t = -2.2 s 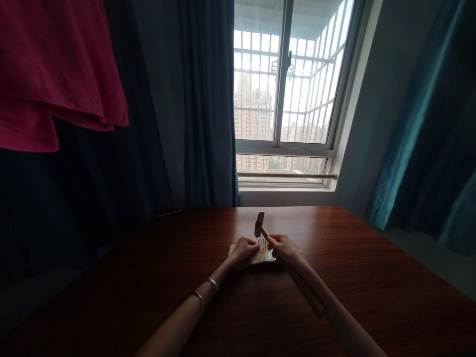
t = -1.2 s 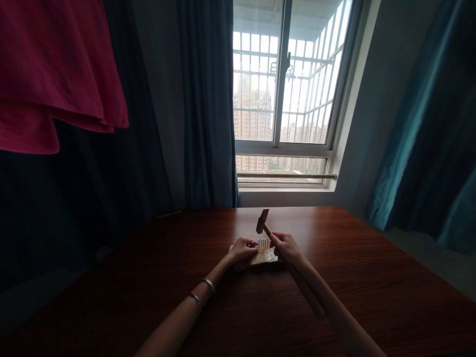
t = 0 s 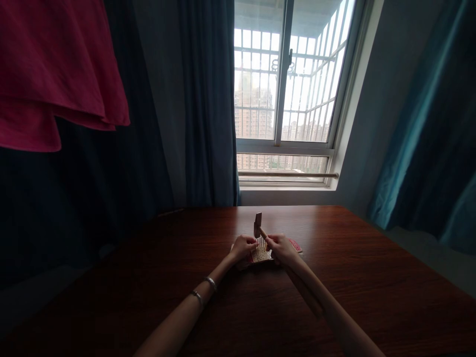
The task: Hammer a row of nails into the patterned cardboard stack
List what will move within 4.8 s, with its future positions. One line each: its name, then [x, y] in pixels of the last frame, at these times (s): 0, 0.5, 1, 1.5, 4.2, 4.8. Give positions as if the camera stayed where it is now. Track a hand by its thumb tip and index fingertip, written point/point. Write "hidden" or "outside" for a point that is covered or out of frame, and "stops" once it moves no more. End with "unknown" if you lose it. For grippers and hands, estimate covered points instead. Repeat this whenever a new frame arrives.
wooden-handled hammer: [279, 255] [278, 255] [276, 258] [284, 254] [192, 294] [181, 296]
right hand: [265, 238]/[265, 247] [264, 237]/[264, 246] [263, 240]/[261, 247] [273, 233]/[271, 239] [192, 288]/[199, 264] [182, 290]/[193, 266]

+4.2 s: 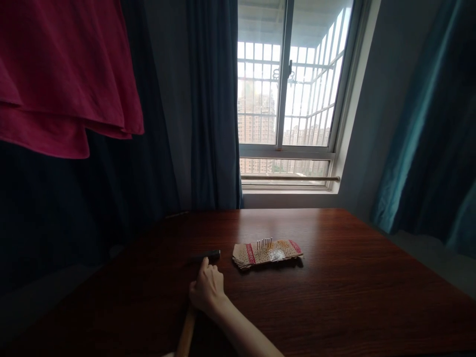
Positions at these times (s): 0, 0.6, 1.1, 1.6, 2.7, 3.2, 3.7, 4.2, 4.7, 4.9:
wooden-handled hammer: [197, 292] [187, 293] [188, 294] [190, 289] stops
right hand: [198, 284]/[204, 262] [189, 286]/[199, 263] [198, 277]/[207, 264] [289, 256]/[288, 240] [286, 253]/[283, 245] [278, 242]/[276, 239] [274, 243]/[272, 240] [274, 243]/[271, 241] [274, 244]/[271, 244] [276, 244]/[273, 245]

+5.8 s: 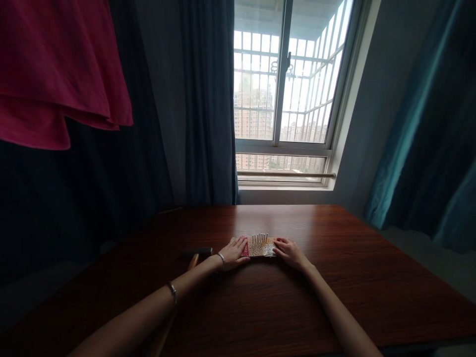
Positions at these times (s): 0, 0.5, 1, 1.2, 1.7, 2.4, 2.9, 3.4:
patterned cardboard stack with nails: [262, 247] [267, 245] [287, 240] [298, 239] [333, 242] [341, 248] stops
left hand: [250, 259]/[248, 240] [252, 251]/[253, 236] [261, 253]/[258, 238] [261, 254]/[258, 241] [260, 254]/[258, 242] [255, 273]/[254, 254] [254, 273]/[254, 255] unknown
right hand: [276, 251]/[273, 243] [280, 258]/[278, 251] [295, 254]/[297, 251] [306, 252]/[309, 250] [336, 253]/[341, 256] [324, 257]/[329, 250] [288, 277]/[285, 266] [344, 257]/[362, 251]

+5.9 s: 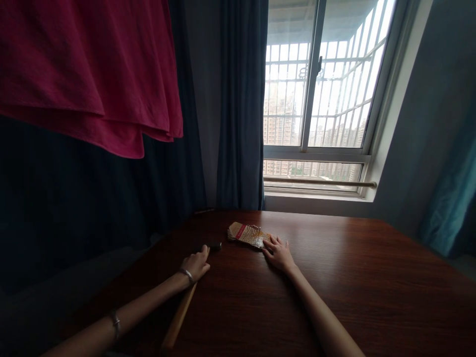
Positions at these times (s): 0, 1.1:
wooden-handled hammer: [190, 288] [195, 277]
left hand: [205, 263]/[207, 251] [219, 243]/[215, 243]

